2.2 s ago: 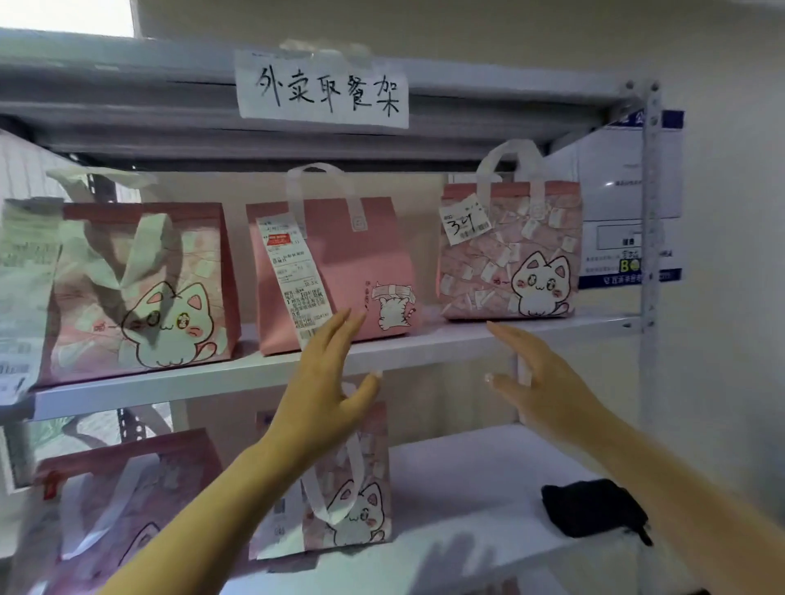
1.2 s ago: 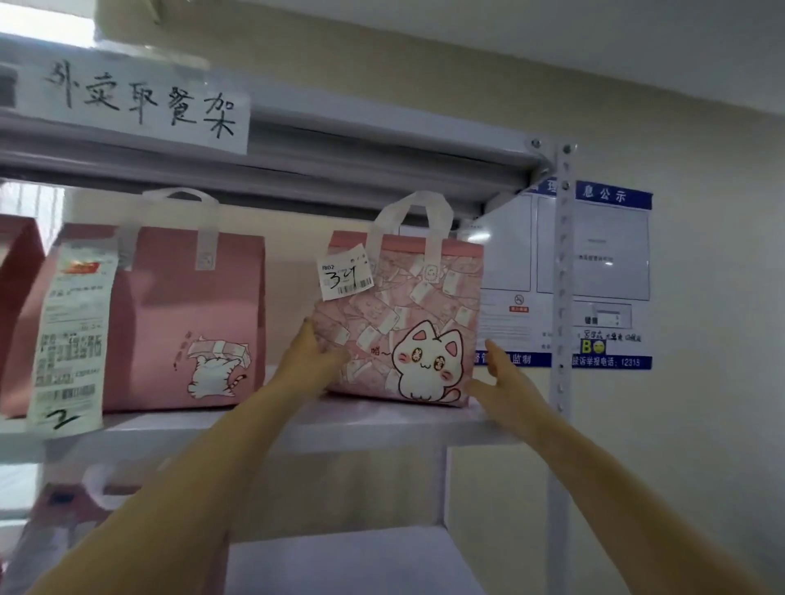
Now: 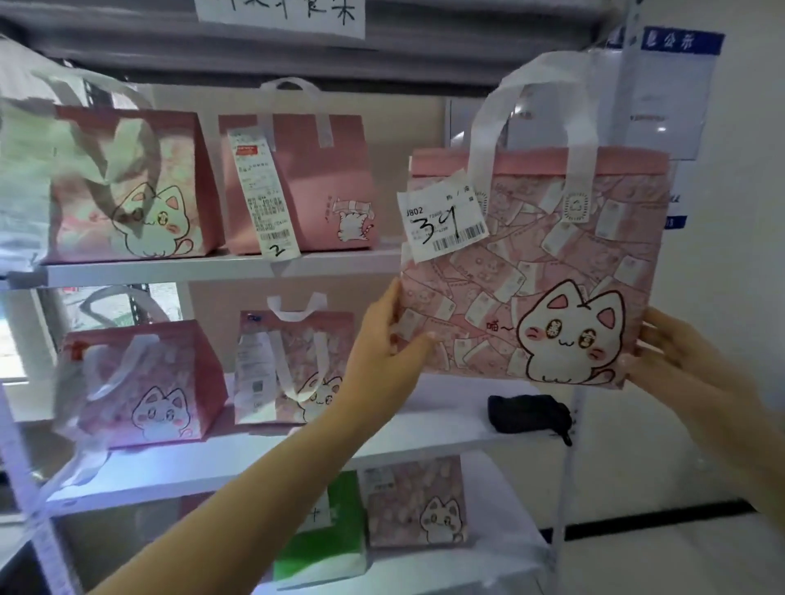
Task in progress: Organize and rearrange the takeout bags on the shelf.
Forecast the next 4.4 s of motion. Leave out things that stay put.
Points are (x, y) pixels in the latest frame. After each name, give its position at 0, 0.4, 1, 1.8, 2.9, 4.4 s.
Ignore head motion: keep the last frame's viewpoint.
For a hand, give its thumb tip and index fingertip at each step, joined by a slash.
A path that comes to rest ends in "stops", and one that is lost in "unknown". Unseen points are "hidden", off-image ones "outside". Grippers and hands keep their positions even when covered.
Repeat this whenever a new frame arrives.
pink cat bag with small handwritten label: (531, 267) (476, 422) (433, 367) (422, 372) stops
left hand: (440, 332)/(411, 275) (410, 463)/(402, 422) (379, 397)/(378, 360) (390, 392)/(377, 368) (241, 439)/(224, 410) (109, 416)/(82, 415)
right hand: (616, 356)/(624, 310) (553, 493)/(567, 442) (486, 390)/(491, 376) (483, 394)/(480, 370) (331, 433)/(319, 409) (194, 415)/(195, 395)

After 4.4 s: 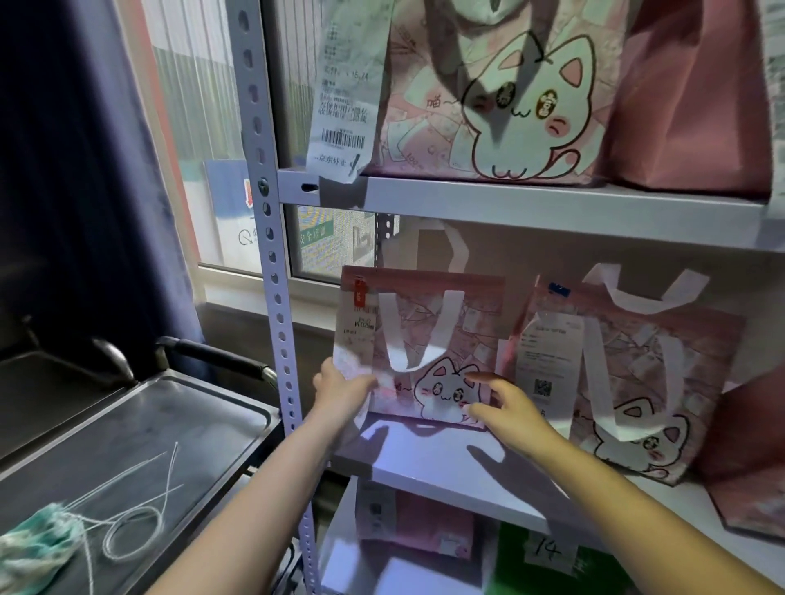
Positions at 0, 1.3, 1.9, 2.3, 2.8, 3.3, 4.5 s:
pink cat bag with red sticker and receipt 3: (420, 347) (590, 480) outside hidden hidden outside outside
left hand: (378, 380)/(343, 362) outside/(458, 498) unknown
right hand: (465, 406)/(461, 375) outside unknown

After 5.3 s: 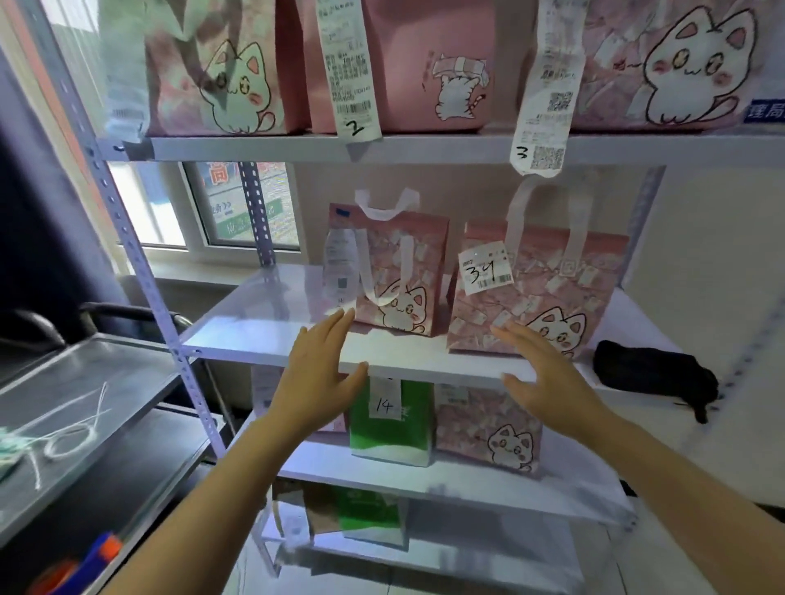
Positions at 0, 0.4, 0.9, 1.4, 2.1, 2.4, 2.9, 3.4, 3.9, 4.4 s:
green bag labeled 14: (391, 420) (391, 420) (391, 420) (391, 420) (388, 411) (387, 419) (367, 464) (359, 521) (348, 496) (276, 348)
left hand: (370, 356)/(355, 304) (290, 386)/(287, 339) (279, 434)/(282, 387) (319, 431)/(318, 390) (365, 431)/(365, 416) (365, 449)/(361, 418) (338, 498)/(342, 452) (312, 532)/(332, 503) (284, 508)/(298, 480) (198, 371)/(207, 340)
right hand: (498, 371)/(489, 323) (414, 399)/(407, 356) (391, 467)/(393, 423) (418, 446)/(431, 410) (413, 434)/(414, 413) (405, 454)/(414, 430) (384, 506)/(399, 473) (395, 557)/(396, 518) (409, 506)/(389, 484) (347, 374)/(337, 374)

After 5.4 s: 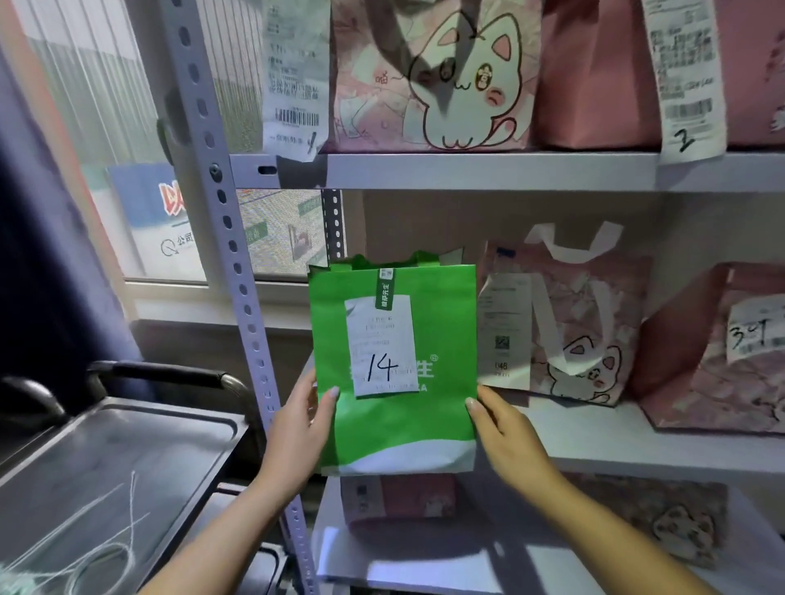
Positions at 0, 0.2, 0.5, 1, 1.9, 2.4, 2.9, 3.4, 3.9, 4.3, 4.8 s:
green bag labeled 14: (394, 368) (393, 361) (398, 358) (393, 341) (387, 318) stops
pink cat bag with blue tape and receipt 046: (562, 325) (562, 325) (562, 325) (562, 325) (562, 325) (562, 325) (562, 325) (553, 322) (554, 324) (554, 325) (584, 371)
left hand: (335, 391)/(338, 369) (331, 383)/(337, 369) (341, 432)/(321, 401) (335, 422)/(328, 392) (345, 421)/(308, 382) (460, 456)/(434, 410) (597, 415)/(569, 362) (512, 364)/(490, 334) (515, 362)/(501, 332) (497, 373)/(484, 337) (517, 411)/(509, 371)
right hand: (466, 399)/(457, 400) (462, 394)/(463, 414) (465, 395)/(477, 422) (433, 436)/(438, 393) (456, 424)/(463, 385) (551, 449)/(540, 408) (705, 435)/(700, 398) (647, 400)/(651, 357) (619, 383)/(629, 341) (655, 399)/(667, 342) (698, 390)/(678, 395)

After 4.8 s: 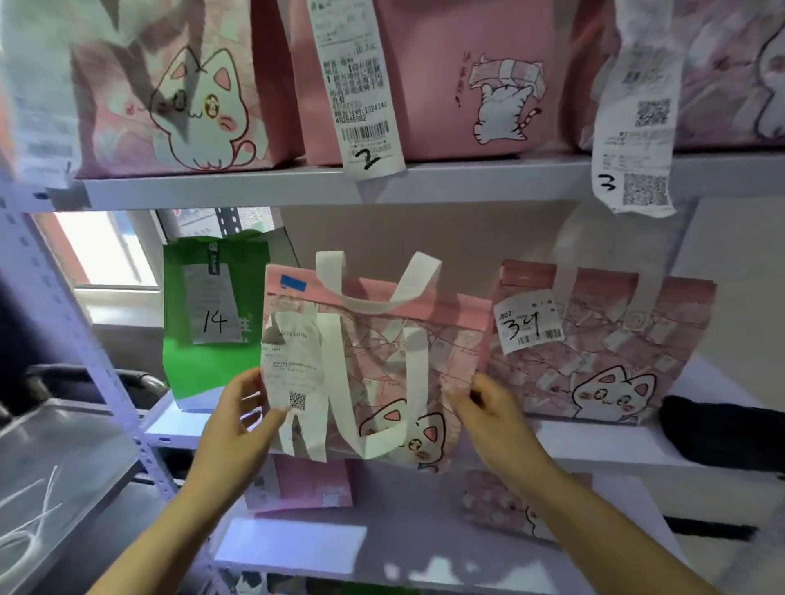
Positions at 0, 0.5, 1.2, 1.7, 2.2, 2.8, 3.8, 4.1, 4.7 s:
pink cat bag with small handwritten label: (597, 343) (597, 343) (566, 335) (503, 338) (391, 329) (382, 327) (383, 332) (388, 328) (394, 327)
pink cat bag with blue tape and receipt 046: (374, 368) (427, 422) (724, 532) outside (651, 401) (564, 347) (575, 343) (579, 340) (581, 333)
left hand: (288, 406)/(277, 369) (296, 433)/(297, 399) (514, 374)/(491, 347) (453, 338)/(451, 349) (324, 340)/(329, 347) (327, 348)/(307, 322) (351, 372)/(299, 352) (358, 380)/(310, 350) (395, 407)/(361, 372)
right hand: (443, 384)/(432, 389) (524, 453)/(498, 440) outside outside outside/(762, 418) (639, 347)/(627, 344) (642, 369)/(641, 364) (648, 371)/(643, 361) (657, 395)/(676, 369)

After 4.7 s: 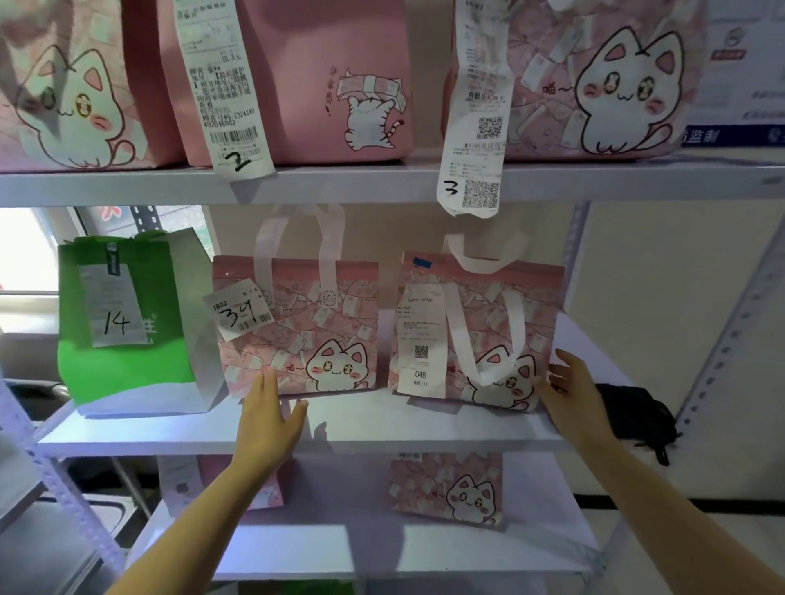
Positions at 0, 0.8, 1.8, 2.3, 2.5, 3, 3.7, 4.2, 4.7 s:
left hand: (302, 401)/(270, 369) (287, 524)/(279, 474) outside/(24, 554) (92, 575)/(111, 513) (141, 574)/(174, 513) (228, 570)/(252, 513) (300, 542)/(304, 500) (282, 583)/(283, 541) outside
right hand: (533, 377)/(551, 354) (438, 505)/(422, 480) outside/(172, 566) (235, 567)/(240, 530) (275, 575)/(284, 535) outside/(349, 555) (350, 545)/(351, 517) (328, 564)/(325, 542) outside

